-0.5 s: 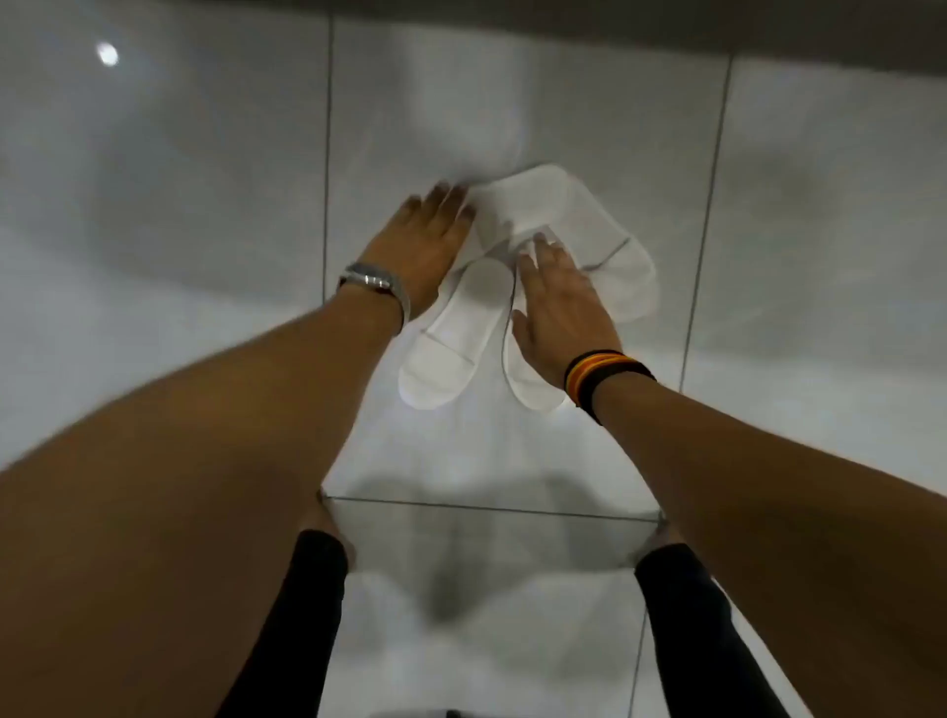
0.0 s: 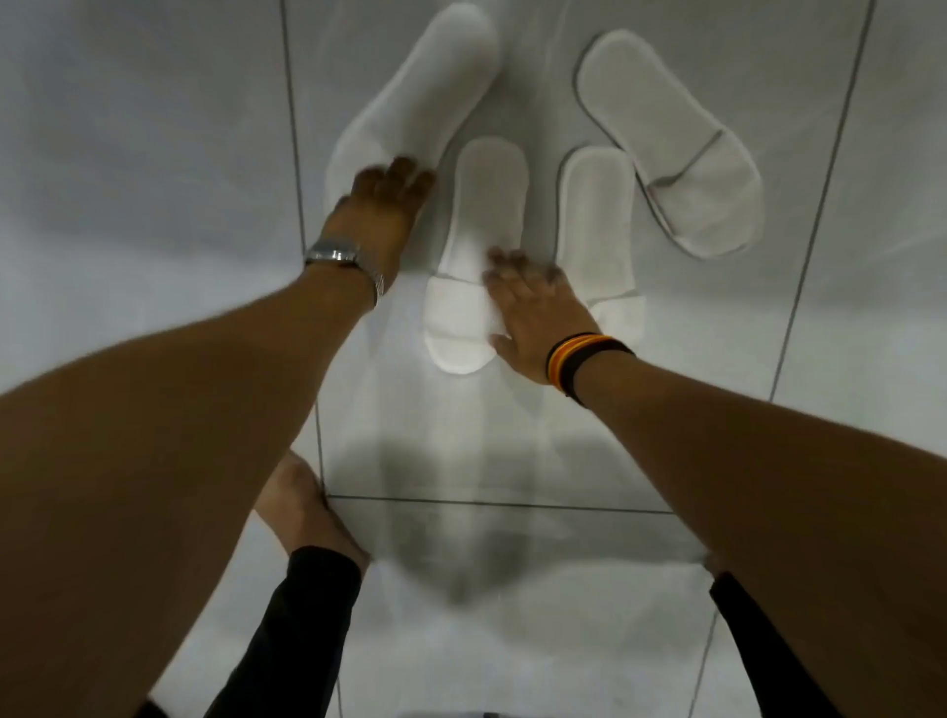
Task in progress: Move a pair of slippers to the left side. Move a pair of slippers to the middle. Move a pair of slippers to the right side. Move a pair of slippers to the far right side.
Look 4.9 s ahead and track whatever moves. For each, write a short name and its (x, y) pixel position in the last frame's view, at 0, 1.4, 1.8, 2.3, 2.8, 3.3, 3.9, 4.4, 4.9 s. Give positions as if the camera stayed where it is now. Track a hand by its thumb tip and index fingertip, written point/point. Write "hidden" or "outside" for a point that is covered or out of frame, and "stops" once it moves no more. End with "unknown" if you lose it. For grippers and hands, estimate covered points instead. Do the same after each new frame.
white slipper: (410, 121) (337, 146) (344, 172) (344, 172) (344, 172) (260, 158) (114, 150) (174, 142) hidden
white slipper: (478, 252) (424, 144) (423, 145) (423, 145) (423, 145) (348, 149) (197, 151) (261, 144) hidden
white slipper: (598, 249) (598, 249) (611, 264) (764, 166) (765, 167) (765, 167) (765, 167) (765, 167) (874, 167)
white slipper: (670, 145) (670, 145) (699, 147) (835, 164) (855, 180) (855, 180) (855, 180) (855, 180) outside
left hand: (366, 245)/(415, 176) (344, 243)/(353, 135) (621, 353)/(633, 240) (735, 266)/(790, 151) (497, 237)/(508, 131) (260, 269)/(261, 184) (136, 249)/(130, 163) (548, 231)/(601, 154) (828, 283)/(878, 213)
right hand: (495, 323)/(493, 257) (492, 219)/(483, 175) (747, 254)/(716, 186) (837, 260)/(850, 195) (648, 301)/(646, 224) (364, 281)/(358, 221) (261, 268)/(251, 223) (747, 245)/(799, 176) (946, 271)/outside

